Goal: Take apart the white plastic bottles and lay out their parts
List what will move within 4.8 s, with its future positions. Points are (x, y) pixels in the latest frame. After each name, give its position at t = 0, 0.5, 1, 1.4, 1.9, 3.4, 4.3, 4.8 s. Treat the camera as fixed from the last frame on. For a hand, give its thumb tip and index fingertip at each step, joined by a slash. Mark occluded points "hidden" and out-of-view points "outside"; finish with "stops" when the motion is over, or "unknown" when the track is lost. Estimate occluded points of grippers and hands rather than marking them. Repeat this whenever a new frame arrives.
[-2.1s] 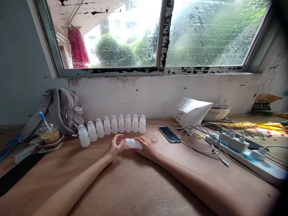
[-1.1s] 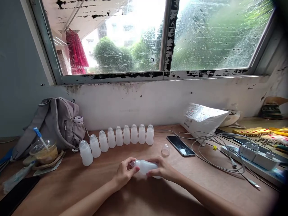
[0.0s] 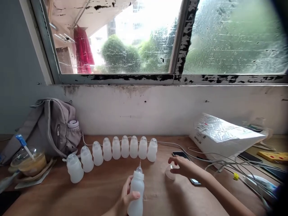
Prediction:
white plastic baby bottle: (136, 194) (133, 187) (143, 201) (147, 213) outside (143, 209) (166, 159) (164, 157)
clear bottle cap: (171, 172) (147, 161) (152, 172) (155, 181) (157, 188) (143, 180) (167, 148) (165, 147)
left hand: (138, 193)/(140, 180) (139, 184)/(139, 177) (144, 196)/(145, 184) (148, 205)/(146, 188) (144, 201)/(147, 190) (136, 186)/(136, 182) outside/(153, 205) outside/(156, 213)
right hand: (173, 169)/(170, 165) (152, 160)/(148, 153) (157, 170)/(152, 165) (156, 174)/(164, 180) (163, 186)/(153, 173) (141, 194)/(136, 186) (163, 163)/(163, 157) (162, 165)/(163, 157)

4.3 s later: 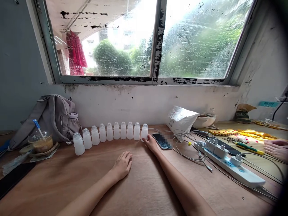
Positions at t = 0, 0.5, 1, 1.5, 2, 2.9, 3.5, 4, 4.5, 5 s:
white plastic baby bottle: (79, 145) (79, 145) (79, 145) (79, 145) (79, 145) (79, 145) (79, 145) (79, 145) (96, 149) (116, 153)
clear bottle cap: (77, 137) (77, 137) (77, 137) (77, 137) (77, 137) (77, 137) (77, 137) (77, 137) (99, 141) (124, 147)
right hand: (144, 138)/(145, 135) (144, 140)/(145, 136) (148, 141)/(152, 139) (148, 141)/(151, 137) (138, 153)/(138, 154) (131, 148)/(128, 148) (130, 147)/(128, 148) (130, 147)/(129, 148) (130, 148)/(128, 149) (135, 138)/(131, 141)

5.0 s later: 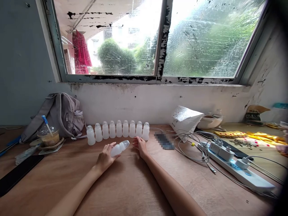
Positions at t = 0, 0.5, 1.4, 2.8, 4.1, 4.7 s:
white plastic baby bottle: (118, 149) (117, 156) (112, 151) (113, 155) (84, 141) (83, 142)
clear bottle cap: (126, 144) (126, 148) (140, 143) stops
white screw ring: hidden hidden (116, 140) (119, 142) (128, 145) (126, 147)
clear silicone nipple: hidden hidden (117, 137) (121, 138) (129, 142) (127, 143)
left hand: (119, 154)/(116, 144) (121, 155)/(119, 153) (112, 145)/(116, 147) (112, 146)/(120, 151) (88, 140)/(82, 140) (106, 145)/(105, 139)
right hand: (137, 136)/(133, 139) (126, 140)/(129, 147) (135, 140)/(136, 138) (123, 135)/(123, 140) (129, 140)/(126, 141) (126, 145)/(127, 144)

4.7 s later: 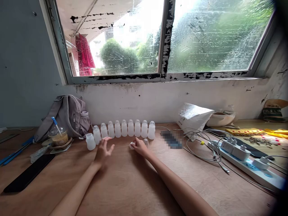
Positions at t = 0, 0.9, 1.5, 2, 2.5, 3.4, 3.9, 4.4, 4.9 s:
white plastic baby bottle: (97, 136) (97, 136) (97, 136) (98, 130) (100, 127) (131, 148) (132, 149) stops
clear bottle cap: (96, 128) (96, 128) (96, 128) (98, 125) (100, 120) (131, 138) (132, 137) (132, 136) (144, 123)
white screw ring: (132, 146) (123, 145) (115, 144) stops
left hand: (112, 144)/(111, 138) (125, 147)/(123, 144) (116, 144)/(115, 142) (104, 129)/(101, 124) (104, 122)/(100, 118) (136, 145)/(131, 139) (137, 146)/(135, 139) (137, 146)/(135, 137) (137, 147)/(135, 146)
right hand: (132, 144)/(133, 143) (131, 146)/(128, 143) (133, 146)/(131, 141) (139, 143)/(139, 135) (138, 143)/(137, 134) (134, 131)/(130, 133) (127, 136)/(128, 137) (127, 135)/(128, 136) (140, 122)/(140, 122)

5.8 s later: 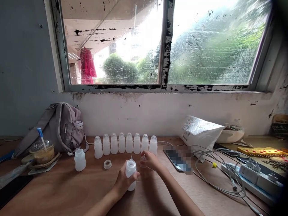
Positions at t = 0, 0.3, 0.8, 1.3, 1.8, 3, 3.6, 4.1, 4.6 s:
white plastic baby bottle: (131, 176) (131, 176) (131, 176) (130, 181) (130, 163) (123, 170) (121, 174) (123, 176) (123, 179)
clear bottle cap: (144, 161) (151, 166) stops
white screw ring: (131, 164) (132, 162) (133, 158) (135, 157) hidden (133, 153) (131, 160) stops
clear silicone nipple: (131, 158) hidden hidden hidden hidden (136, 149) (133, 155) stops
right hand: (143, 162)/(142, 157) (135, 149)/(134, 150) (126, 154)/(127, 153) (129, 154)/(126, 150) (127, 150)/(127, 151) (137, 146)/(139, 150) (133, 153)/(133, 155) (132, 153)/(129, 153) (132, 153)/(131, 152)

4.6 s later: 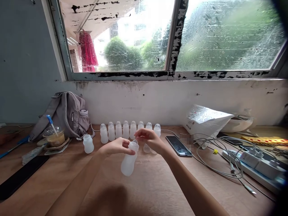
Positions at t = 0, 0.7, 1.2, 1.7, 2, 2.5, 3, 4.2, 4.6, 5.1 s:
white plastic baby bottle: (129, 160) (123, 156) (99, 137) (96, 141) stops
white screw ring: (134, 145) (132, 144) (137, 152) (137, 160) (137, 160) (133, 147) (129, 149) (119, 149) (114, 149) (112, 149)
clear silicone nipple: (136, 140) (134, 140) (138, 147) (137, 155) (137, 155) hidden hidden (137, 150) (134, 149) (132, 150)
left hand: (135, 154)/(136, 151) (131, 153)/(129, 150) (103, 131)/(100, 128) (99, 135)/(96, 133) (99, 135)/(96, 132) (135, 159)/(134, 146) (134, 157)/(131, 149) (119, 151)/(119, 148) (113, 151)/(114, 147) (129, 155)/(128, 154)
right hand: (137, 138)/(136, 137) (136, 142)/(135, 141) (139, 147)/(136, 147) (137, 159)/(135, 154) (137, 162)/(135, 156) (134, 149)/(134, 148) (134, 150)/(132, 150) (139, 152)/(137, 146) (137, 150)/(135, 146) (136, 150)/(134, 146)

